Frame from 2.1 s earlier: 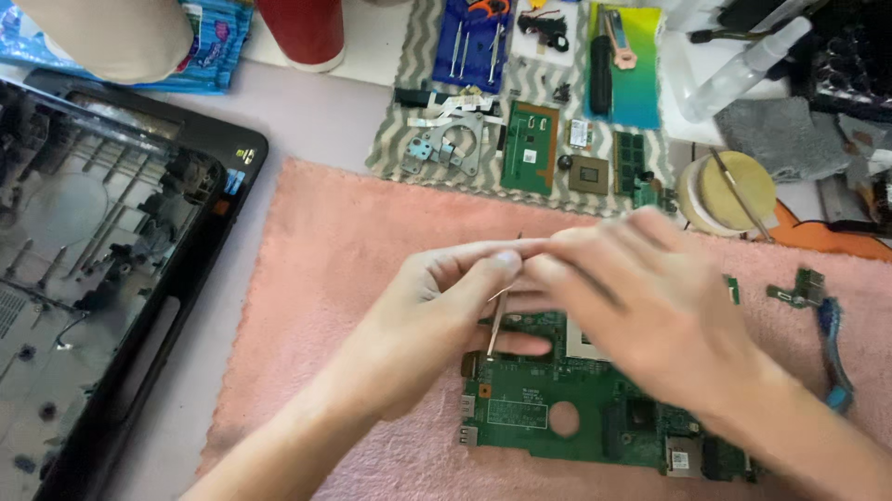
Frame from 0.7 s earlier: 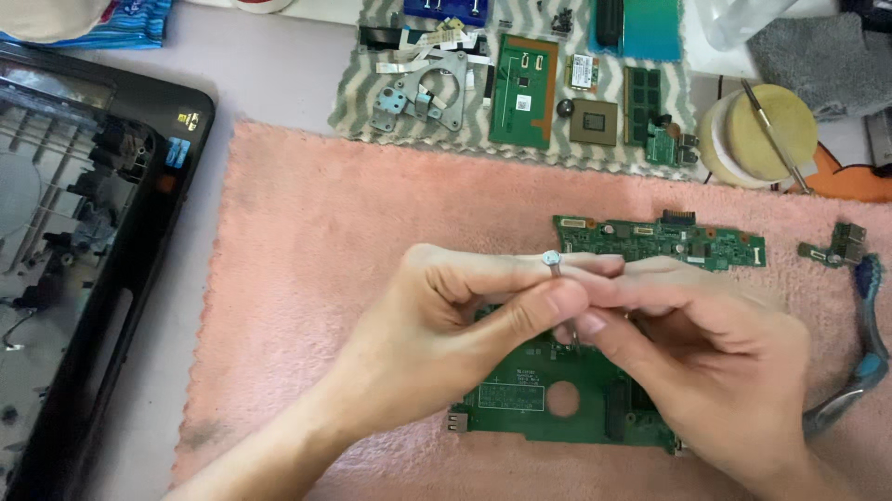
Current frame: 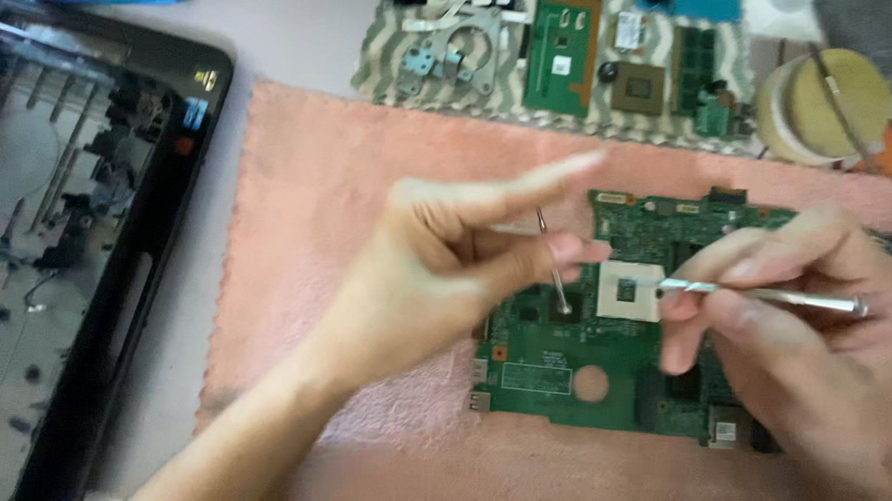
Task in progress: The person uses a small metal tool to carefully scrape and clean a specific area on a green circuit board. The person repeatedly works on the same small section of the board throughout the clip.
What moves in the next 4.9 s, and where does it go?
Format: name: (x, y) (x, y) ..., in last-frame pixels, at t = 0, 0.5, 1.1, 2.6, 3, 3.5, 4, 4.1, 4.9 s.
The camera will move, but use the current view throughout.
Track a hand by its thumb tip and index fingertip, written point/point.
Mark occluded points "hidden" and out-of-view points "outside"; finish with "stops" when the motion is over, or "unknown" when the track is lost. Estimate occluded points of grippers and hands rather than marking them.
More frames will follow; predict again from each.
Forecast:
small silver precision screwdriver: (552, 262) (498, 179) (503, 250) (444, 426) (457, 442) (461, 452) (465, 440) (465, 438) (463, 433)
longer silver precision screwdriver: (746, 294) (661, 304) (687, 316) (618, 400) (600, 441) (590, 450) (594, 452) (595, 450) (579, 442)
left hand: (578, 260)/(598, 160) (517, 167)/(517, 197) (538, 280)/(544, 254) (471, 433)/(457, 417) (480, 446)/(472, 435) (470, 443)/(484, 430) (484, 441)/(483, 431) (485, 441)/(483, 428) (486, 433)/(485, 421)
right hand: (718, 302)/(738, 286) (674, 323)/(653, 293) (643, 310)/(659, 305) (565, 410)/(570, 397) (544, 437)/(568, 421) (537, 440)/(553, 421) (541, 431)/(550, 419) (540, 429)/(549, 420) (532, 417)/(540, 412)

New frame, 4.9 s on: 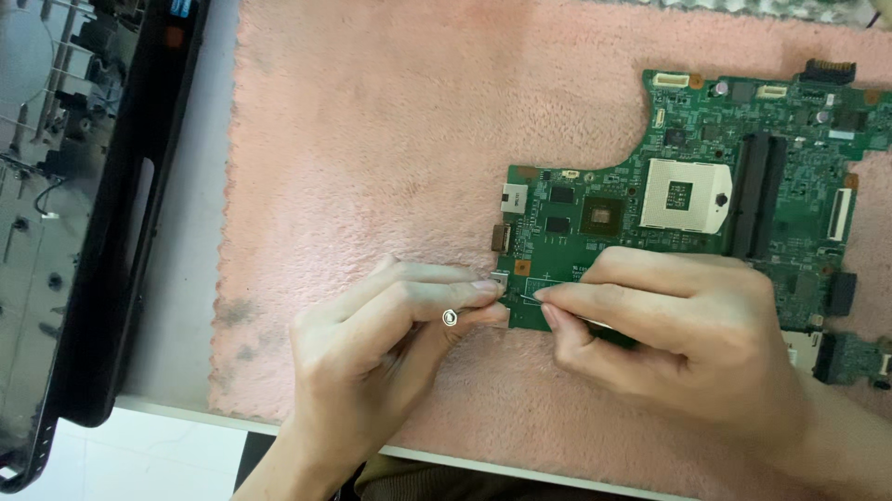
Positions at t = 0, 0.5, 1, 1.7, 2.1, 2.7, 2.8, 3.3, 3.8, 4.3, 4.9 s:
small silver precision screwdriver: (463, 313) (458, 314) (475, 335) (465, 323) (460, 312) (465, 326) (465, 325) (467, 325) (477, 328) (471, 328) (457, 317)
left hand: (489, 313)/(486, 299) (479, 315)/(482, 301) (466, 323)/(495, 307) (470, 315)/(487, 306) (487, 317)/(484, 295) (467, 313)/(487, 305) (475, 315)/(489, 303) (467, 313)/(491, 306) (465, 312)/(503, 304) (464, 316)/(499, 310) (482, 317)/(479, 306)
right hand: (544, 303)/(551, 295) (547, 297)/(551, 291) (550, 292)/(548, 293) (552, 288)/(553, 295) (549, 291)/(553, 295) (549, 287)/(554, 294) (551, 285)/(555, 296) (548, 291)/(554, 295) (541, 296)/(548, 293) (546, 290)/(547, 294) (544, 299)/(548, 293)

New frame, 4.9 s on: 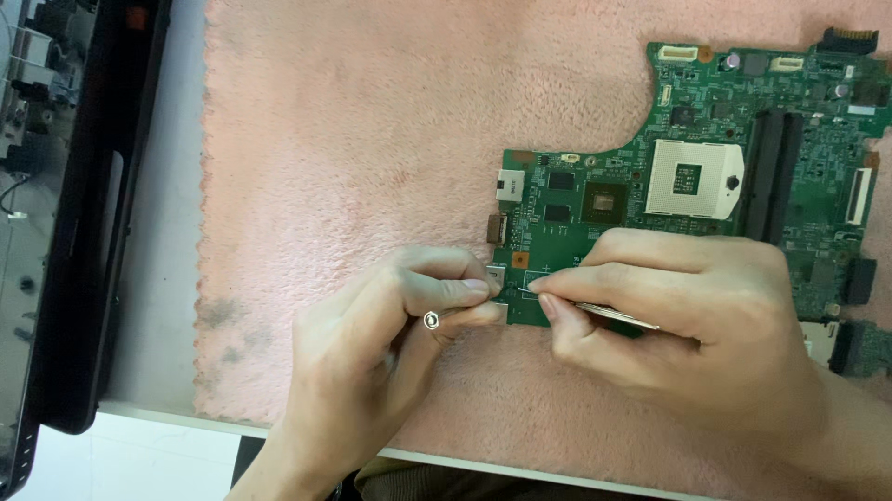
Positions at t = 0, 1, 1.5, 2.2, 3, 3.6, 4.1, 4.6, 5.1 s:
small silver precision screwdriver: (449, 315) (465, 327) (466, 325) (444, 315) (450, 327) (461, 336) (464, 335) (449, 327) (450, 325)
left hand: (476, 314)/(472, 302) (449, 318)/(490, 305) (448, 315)/(488, 304) (464, 311)/(472, 309) (453, 313)/(476, 311) (443, 315)/(487, 309) (457, 330)/(488, 311) (452, 315)/(476, 313) (451, 310)/(474, 311)

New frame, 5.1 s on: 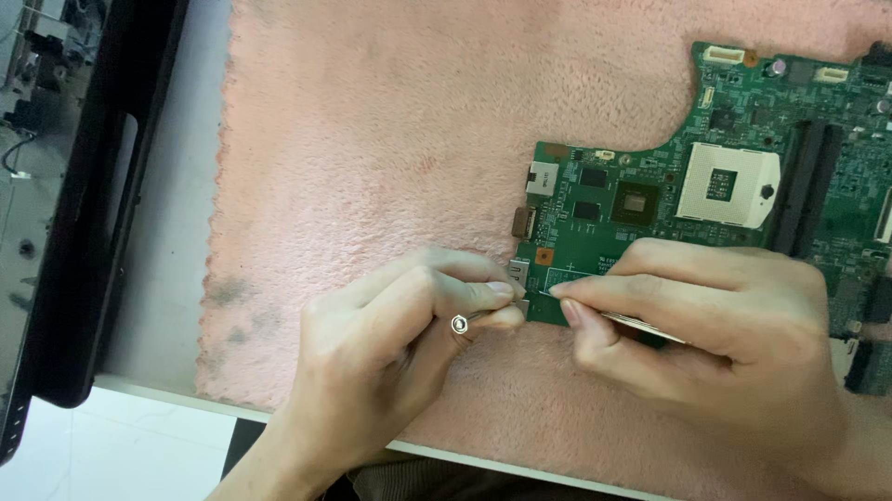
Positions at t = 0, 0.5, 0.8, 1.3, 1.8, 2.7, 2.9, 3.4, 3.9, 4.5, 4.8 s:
small silver precision screwdriver: (474, 319) (480, 315) (477, 311) (436, 291) (444, 276) stops
longer silver precision screwdriver: (633, 321) (631, 325) (633, 324) (722, 304) (640, 319) (636, 319) (634, 319) (634, 321) (631, 324) (633, 320) (704, 282)
left hand: (477, 303)/(499, 305) (481, 303)/(499, 307) (471, 304)/(504, 307) (458, 297)/(438, 293) (463, 289)/(456, 273) (470, 290)/(463, 274) (472, 294)/(465, 274) stops
right hand: (568, 294)/(565, 291) (563, 291)/(565, 293) (563, 290)/(568, 295) (639, 276)/(616, 267) (573, 290)/(576, 283) (564, 293)/(568, 281) (567, 293)/(569, 283) (563, 298)/(566, 285) (562, 302)/(574, 293) (563, 295)/(569, 286) (616, 256)/(600, 227)

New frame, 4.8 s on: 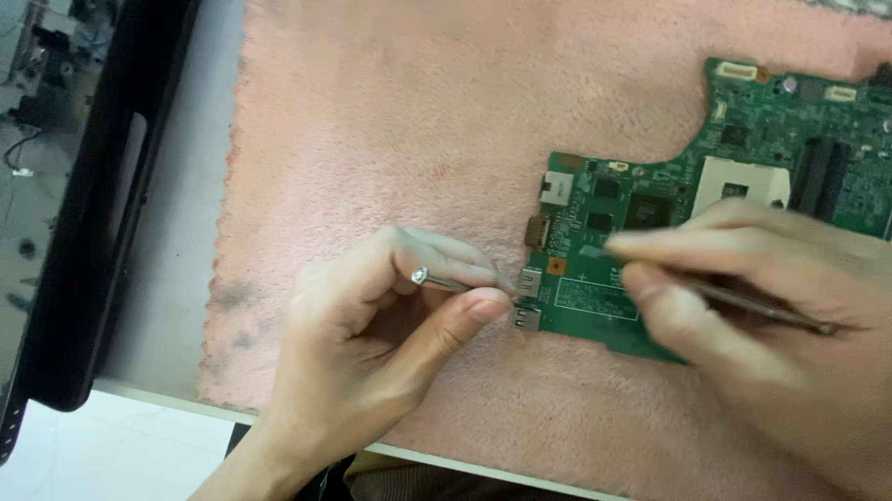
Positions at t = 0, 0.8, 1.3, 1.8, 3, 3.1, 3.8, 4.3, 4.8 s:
small silver precision screwdriver: (461, 287) (451, 286) (458, 289) (460, 287) (452, 231) (454, 233) (476, 236) (481, 231) (488, 237)
longer silver precision screwdriver: (718, 294) (681, 298) (643, 320) (641, 325) (855, 41) (873, 23) (858, 33) outside outside
left hand: (492, 305)/(481, 287) (483, 305)/(460, 318) (491, 306)/(460, 314) (491, 306)/(464, 314) (488, 233)/(483, 237) (494, 237)/(488, 236) (510, 253)/(482, 264) (512, 249)/(470, 283) (518, 256)/(452, 295)
right hand: (629, 266)/(613, 236) (602, 279)/(585, 274) (572, 297)/(565, 300) (569, 301)/(561, 307) (842, 10)/(782, 23) (805, 22)/(772, 55) (793, 55)/(775, 96) (866, 11)/(808, 75) (850, 27)/(755, 67)

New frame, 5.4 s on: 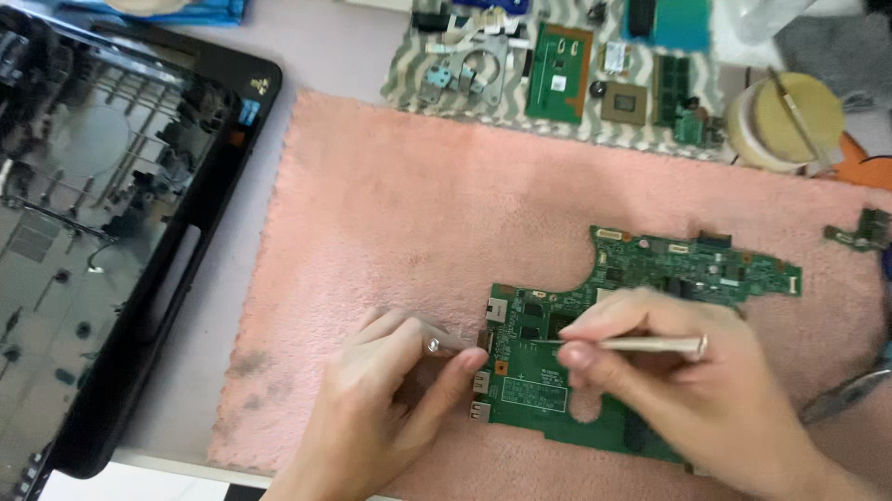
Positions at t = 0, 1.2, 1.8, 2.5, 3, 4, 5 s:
small silver precision screwdriver: (449, 349) (445, 369) (448, 369) (445, 365) (445, 365) (446, 364) (453, 390)
longer silver precision screwdriver: (627, 344) (566, 380) (567, 383) (559, 379) (562, 382) (564, 382) (571, 382)
left hand: (474, 354)/(426, 386) (474, 364)/(462, 360) (474, 362)/(465, 364) (476, 365)/(461, 364) (475, 364)/(462, 366) (476, 364)/(464, 366) (456, 376)/(481, 360)
right hand: (567, 353)/(571, 349) (516, 368)/(512, 358) (517, 369)/(520, 358) (509, 361)/(511, 353) (511, 357)/(513, 355) (512, 361)/(514, 355) (519, 360)/(519, 355)

